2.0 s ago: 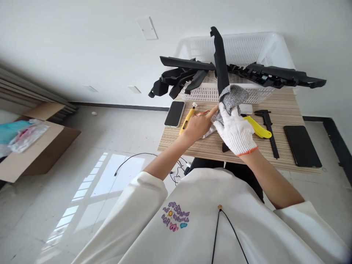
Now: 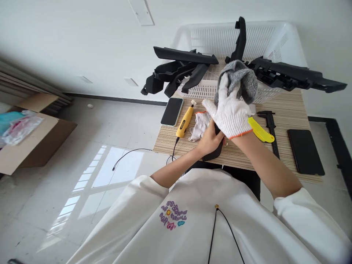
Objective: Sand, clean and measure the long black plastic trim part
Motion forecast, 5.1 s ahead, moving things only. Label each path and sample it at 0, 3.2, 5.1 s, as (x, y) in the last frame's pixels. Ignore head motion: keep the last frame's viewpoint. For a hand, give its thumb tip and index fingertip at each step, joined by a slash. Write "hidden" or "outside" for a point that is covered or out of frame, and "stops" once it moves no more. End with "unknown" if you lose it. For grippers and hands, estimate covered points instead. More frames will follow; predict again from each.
long black plastic trim part: (233, 79) (225, 100) (229, 73)
grey cleaning cloth: (239, 81) (240, 49) hidden
left hand: (225, 130)/(226, 119) (231, 125)/(219, 125) (234, 122)/(225, 109)
right hand: (204, 101)/(224, 76) (223, 81)/(229, 70) unknown

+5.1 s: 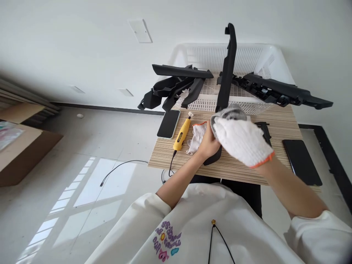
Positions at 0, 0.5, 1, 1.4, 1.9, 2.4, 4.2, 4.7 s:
long black plastic trim part: (225, 89) (226, 89) (227, 88) (218, 90) (221, 91) (220, 94) (223, 97) (206, 94)
grey cleaning cloth: hidden (231, 117) (232, 121) (229, 112) (231, 141) (227, 137) (243, 133) (229, 130)

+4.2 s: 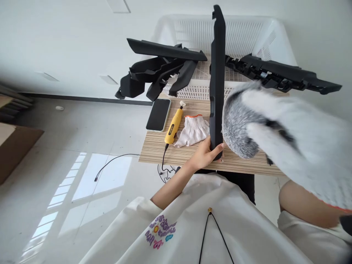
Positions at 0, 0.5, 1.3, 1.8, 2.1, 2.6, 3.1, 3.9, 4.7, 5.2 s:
long black plastic trim part: (218, 82) (199, 79) (245, 84) (254, 87) (256, 87) (253, 89) (247, 86) (229, 86) (238, 108) (237, 105)
grey cleaning cloth: (241, 123) (225, 121) (230, 134) stops
black caliper: (265, 132) (265, 132) (265, 132) (265, 132) (265, 132) (265, 132) (265, 132) hidden (250, 105) (256, 107)
left hand: (227, 145)/(219, 146) (219, 140)/(218, 141) (214, 156)/(215, 146) (189, 156)/(201, 145) unknown
right hand: (255, 126)/(245, 93) (225, 146)/(220, 134) (213, 136)/(224, 123) (216, 134)/(220, 132) (215, 136)/(221, 132) (215, 135)/(220, 132) (267, 126)/(271, 121) unknown

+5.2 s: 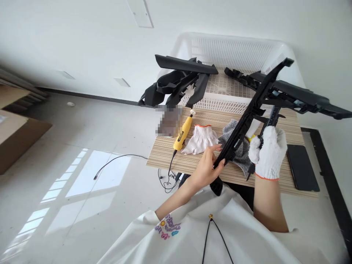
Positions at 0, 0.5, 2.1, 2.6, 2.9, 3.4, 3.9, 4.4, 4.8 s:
long black plastic trim part: (247, 120) (232, 114) (227, 111) (230, 112) (229, 112) (230, 111) (221, 108) (222, 108) (224, 108)
black caliper: (270, 128) (255, 117) hidden (248, 120) (246, 118) (247, 119) (240, 152) (235, 155) (238, 151)
left hand: (222, 161)/(220, 145) (221, 159)/(219, 144) (220, 156)/(218, 142) (220, 156)/(219, 142) (220, 156)/(218, 142) (221, 156)/(218, 142) (219, 152)/(217, 142) (220, 150)/(218, 140) (224, 147)/(221, 137)
right hand: (270, 125)/(270, 136) (256, 110)/(251, 126) unknown

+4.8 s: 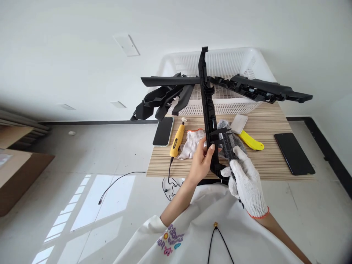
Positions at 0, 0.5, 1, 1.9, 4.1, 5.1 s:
long black plastic trim part: (208, 110) (210, 110) (211, 109) (199, 80) (197, 85) (173, 89)
black caliper: (227, 147) (230, 148) (230, 147) (264, 138) (254, 142) (254, 142)
left hand: (214, 145)/(211, 137) (215, 146)/(212, 137) (215, 147)/(213, 137) (206, 157)/(202, 134) (157, 129)/(163, 130) (146, 123)/(151, 120)
right hand: (232, 158)/(232, 153) (233, 160)/(236, 152) (232, 158)/(234, 160) (260, 156)/(261, 149) (213, 115)/(219, 93) (168, 118)/(174, 89)

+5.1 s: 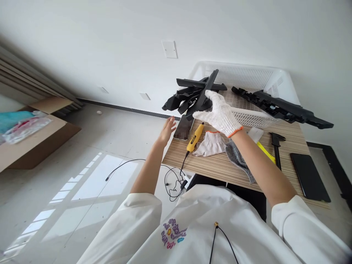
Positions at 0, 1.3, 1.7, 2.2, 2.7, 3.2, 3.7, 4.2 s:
long black plastic trim part: (205, 92) (205, 82) (185, 71) (192, 80) (218, 85) (222, 85) (223, 83) (200, 74)
left hand: (172, 117)/(175, 116) (212, 111)/(214, 99) (185, 56)/(182, 56) (177, 90)/(178, 80) (174, 86)/(174, 75) (199, 89)/(201, 80) (198, 86)/(197, 80) (179, 74)/(178, 67)
right hand: (196, 116)/(206, 93) (217, 93)/(217, 80) (210, 101)/(206, 91) (211, 110)/(212, 95) (211, 112)/(215, 93) (230, 111)/(240, 92) (253, 96)/(264, 106) (246, 75)/(262, 84)

